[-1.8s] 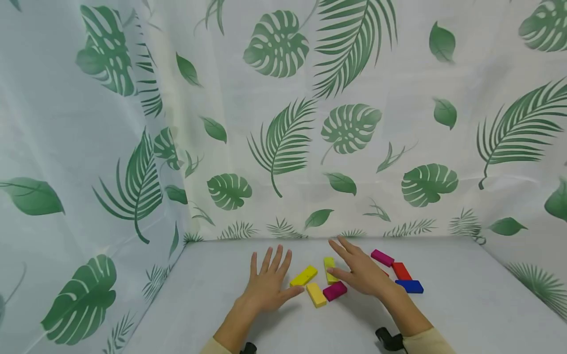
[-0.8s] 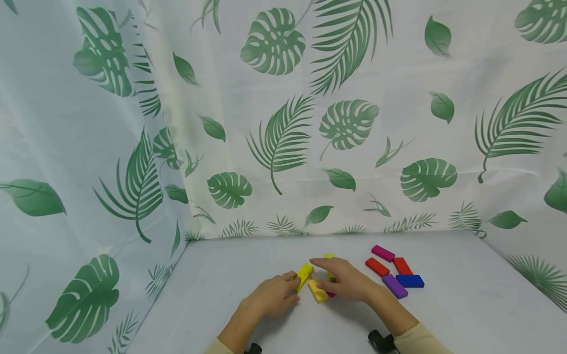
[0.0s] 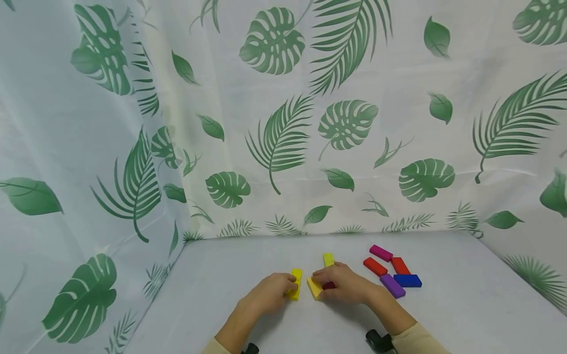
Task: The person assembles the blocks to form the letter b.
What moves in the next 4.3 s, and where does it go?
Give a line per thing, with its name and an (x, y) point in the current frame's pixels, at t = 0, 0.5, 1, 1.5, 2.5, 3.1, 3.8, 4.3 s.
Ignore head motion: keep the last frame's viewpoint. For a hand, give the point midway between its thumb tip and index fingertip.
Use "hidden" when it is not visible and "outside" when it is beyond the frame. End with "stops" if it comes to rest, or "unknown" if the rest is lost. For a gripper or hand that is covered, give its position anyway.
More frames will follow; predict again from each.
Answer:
bright yellow block: (295, 284) (293, 291) (297, 302) (306, 311) (312, 318) (314, 321) (315, 325) (315, 325)
left hand: (304, 292) (304, 301) (307, 311) (315, 318) (321, 325) (322, 327) (322, 333) (322, 333)

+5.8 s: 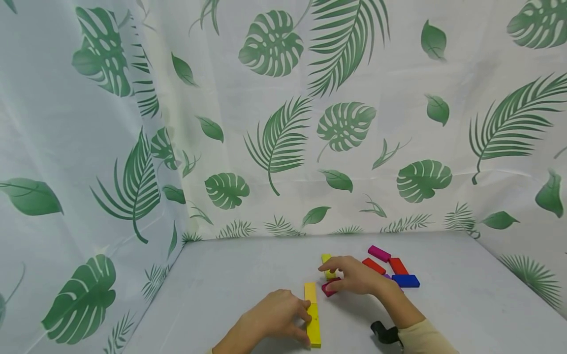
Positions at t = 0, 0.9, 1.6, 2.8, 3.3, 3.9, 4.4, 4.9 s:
magenta block: (330, 288) (332, 287) (332, 291) (330, 295) (323, 289) (321, 286) (320, 281) (316, 272)
right hand: (331, 279) (336, 287) (338, 290) (336, 296) (330, 293) (330, 289) (330, 283) (325, 275)

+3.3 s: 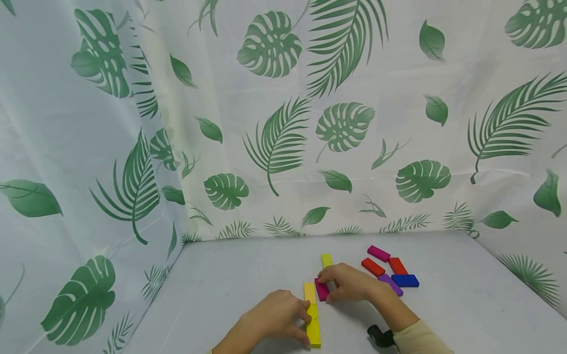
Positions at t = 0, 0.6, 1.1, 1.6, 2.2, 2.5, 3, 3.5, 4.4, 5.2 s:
magenta block: (322, 289) (321, 286) (320, 281) (315, 272) (314, 273) (313, 273) (311, 273) stops
right hand: (330, 293) (330, 289) (329, 284) (324, 275) (322, 273) (322, 273) (321, 273) (320, 274) stops

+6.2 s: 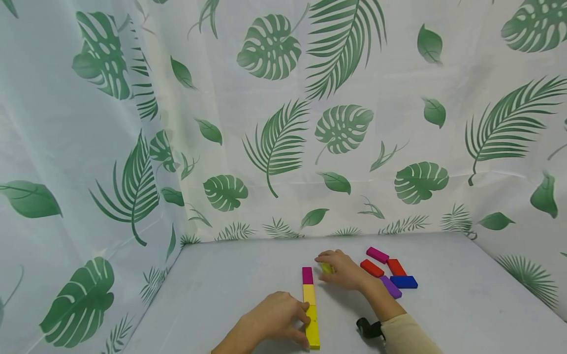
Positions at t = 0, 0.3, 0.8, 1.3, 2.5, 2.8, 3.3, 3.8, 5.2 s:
lime yellow block: (326, 267) (326, 267) (327, 268) (326, 267) (323, 263) (321, 259) (316, 257) (314, 255) (306, 255)
right hand: (326, 269) (328, 270) (331, 272) (331, 271) (329, 263) (328, 261) (324, 258) (321, 258) (315, 256)

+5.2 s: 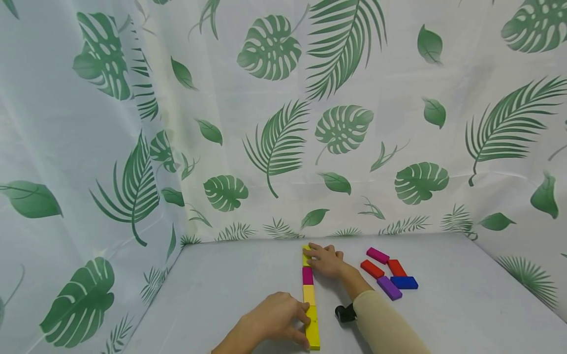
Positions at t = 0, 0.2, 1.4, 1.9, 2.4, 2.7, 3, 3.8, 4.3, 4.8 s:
right hand: (315, 256) (314, 256) (314, 257) (317, 253) (320, 253) (326, 254) (333, 252) (356, 249) (364, 254) (371, 256)

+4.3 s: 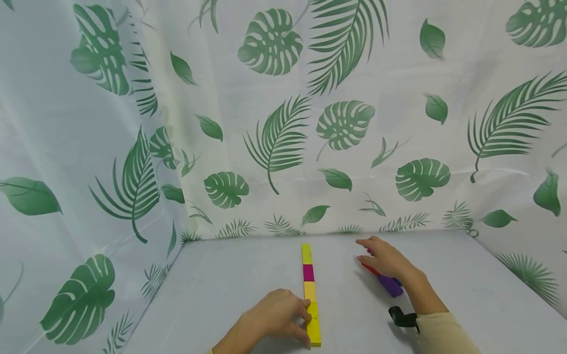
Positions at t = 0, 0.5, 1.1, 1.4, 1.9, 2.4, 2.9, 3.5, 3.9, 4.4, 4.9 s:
red block: (369, 267) (369, 267) (369, 264) (369, 264) (356, 267) (345, 269) (339, 272) (332, 277) (330, 279) (328, 281) (327, 283)
right hand: (365, 251) (372, 253) (377, 263) (378, 263) (364, 266) (352, 270) (346, 274) (340, 277) (339, 278) (337, 280) (335, 282)

